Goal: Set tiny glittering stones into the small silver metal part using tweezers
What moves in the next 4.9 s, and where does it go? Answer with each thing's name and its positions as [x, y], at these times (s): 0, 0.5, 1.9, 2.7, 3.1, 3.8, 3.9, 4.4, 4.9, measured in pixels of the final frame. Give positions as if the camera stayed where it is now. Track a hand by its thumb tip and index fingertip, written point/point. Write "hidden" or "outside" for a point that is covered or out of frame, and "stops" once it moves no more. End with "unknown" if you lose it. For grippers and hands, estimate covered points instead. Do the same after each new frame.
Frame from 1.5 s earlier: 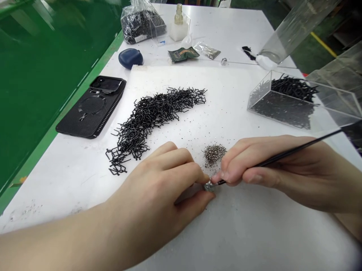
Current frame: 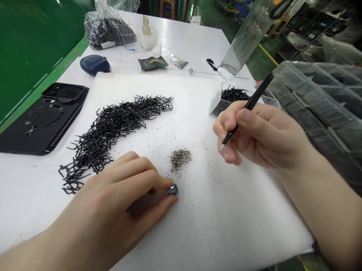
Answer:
black tweezers: [247, 111] [257, 98] [257, 130] [229, 157] [224, 148] [225, 154] [224, 154] [224, 156] [222, 157]
right hand: [230, 115]/[228, 135] [249, 88]/[240, 114] [219, 163]/[218, 159] [182, 194]/[184, 194] [182, 183]/[187, 187] [183, 189]/[183, 193] [182, 190]/[183, 193] [182, 193]/[182, 196] [182, 194]/[182, 194]

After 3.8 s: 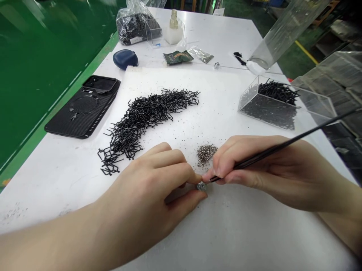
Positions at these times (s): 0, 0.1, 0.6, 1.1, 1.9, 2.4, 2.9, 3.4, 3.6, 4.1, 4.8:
black tweezers: [277, 148] [276, 147] [275, 150] [272, 150] [277, 150] [276, 148] [275, 149] [326, 165] [286, 172] [293, 190] [293, 190]
thin bent black plastic piece: hidden hidden hidden hidden hidden hidden hidden hidden hidden [175, 110] [186, 94]
left hand: [195, 181]/[195, 191] [195, 181]/[195, 192] [194, 181]/[190, 197] [195, 180]/[188, 198] [195, 180]/[186, 196] [193, 183]/[186, 196] [195, 183]/[189, 195] [193, 181]/[201, 186] [191, 179]/[205, 184] [194, 186]/[201, 186] [194, 194]/[202, 190]
right hand: [216, 181]/[219, 186] [216, 183]/[219, 185] [216, 186]/[219, 188] [216, 186]/[219, 186] [214, 185]/[217, 186] [215, 184]/[220, 187] [214, 181]/[218, 186] [263, 145]/[250, 151] [268, 151]/[248, 159] [182, 115]/[180, 119] [189, 86]/[199, 102]

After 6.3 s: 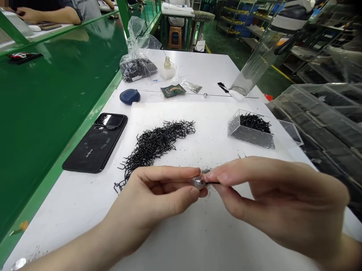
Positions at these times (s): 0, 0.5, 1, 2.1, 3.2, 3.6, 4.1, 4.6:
small silver metal part: [198, 182] [199, 183] [199, 184] [199, 190] [200, 190] [201, 189] [201, 186] hidden
thin bent black plastic piece: [212, 182] [211, 183] [211, 185] [215, 192] [216, 190] [218, 190] [219, 187] [235, 159]
left hand: [210, 190]/[202, 174] [213, 190]/[203, 174] [217, 191]/[204, 174] [221, 199]/[201, 188] [227, 208]/[200, 187] [224, 206]/[200, 185] [220, 200]/[200, 181] [217, 228]/[234, 238]
right hand: [216, 180]/[220, 191] [217, 182]/[231, 187] [220, 181]/[228, 195] [218, 189]/[234, 203] [215, 193]/[233, 209] [213, 191]/[232, 201] [214, 187]/[236, 196] [222, 168]/[253, 163]

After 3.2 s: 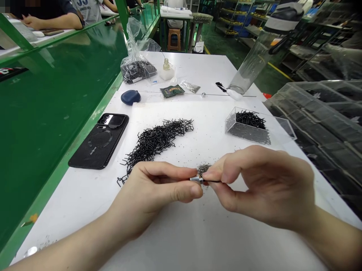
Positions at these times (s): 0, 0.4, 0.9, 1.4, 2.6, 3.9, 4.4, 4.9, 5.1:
small silver metal part: [196, 180] [197, 179] [197, 176] hidden [207, 206] stops
thin bent black plastic piece: [212, 181] [213, 180] [213, 177] [228, 151] [222, 158] [266, 108] hidden hidden hidden
left hand: [219, 193]/[197, 177] [216, 192]/[196, 175] [214, 187]/[196, 172] [214, 216]/[228, 224] [179, 194]/[214, 166] [180, 178]/[185, 208] unknown
right hand: [211, 184]/[226, 195] [210, 182]/[225, 188] [210, 179]/[227, 182] [217, 160]/[243, 153] [215, 166]/[230, 155] [271, 112]/[279, 106] [272, 118]/[269, 120] [282, 159]/[276, 161] [260, 176]/[267, 178]

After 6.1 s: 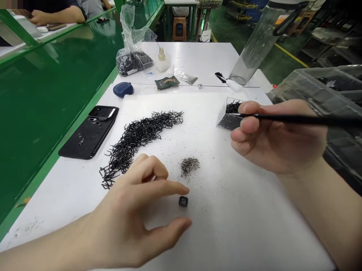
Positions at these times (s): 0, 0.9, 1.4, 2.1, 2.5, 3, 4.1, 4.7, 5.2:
black tweezers: [300, 119] [235, 142] [237, 146] [226, 147] [225, 158] [225, 155] [224, 156] [231, 136] [231, 140]
small silver metal part: [183, 201] [181, 198] [182, 198] [183, 193] stops
left hand: [177, 210]/[192, 195] [171, 198]/[187, 194] [170, 195]/[185, 195] [177, 192]/[186, 192] [179, 190]/[186, 191] [179, 192]/[185, 195] [179, 190]/[186, 192] [174, 194]/[186, 185] [170, 191]/[183, 192]
right hand: [237, 112]/[217, 130] [193, 170]/[199, 169] [192, 169]/[196, 166] [189, 180]/[195, 181] [191, 191]/[187, 191] [191, 188]/[189, 188] [189, 190]/[188, 189] [197, 168]/[203, 161] [197, 171]/[201, 165]

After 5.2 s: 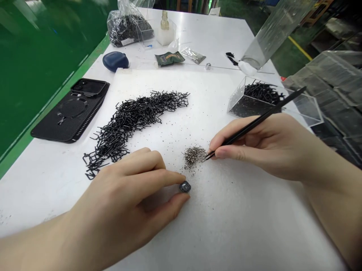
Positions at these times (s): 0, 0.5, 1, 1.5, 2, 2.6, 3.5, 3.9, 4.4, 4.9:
right hand: [207, 162]/[211, 155] [208, 159]/[211, 153] [207, 163]/[211, 151] [206, 161]/[211, 152] [209, 154]/[213, 149] [209, 161]/[213, 150] [207, 160]/[212, 153] [209, 158]/[213, 150] [209, 154]/[213, 150] [208, 159]/[212, 152]

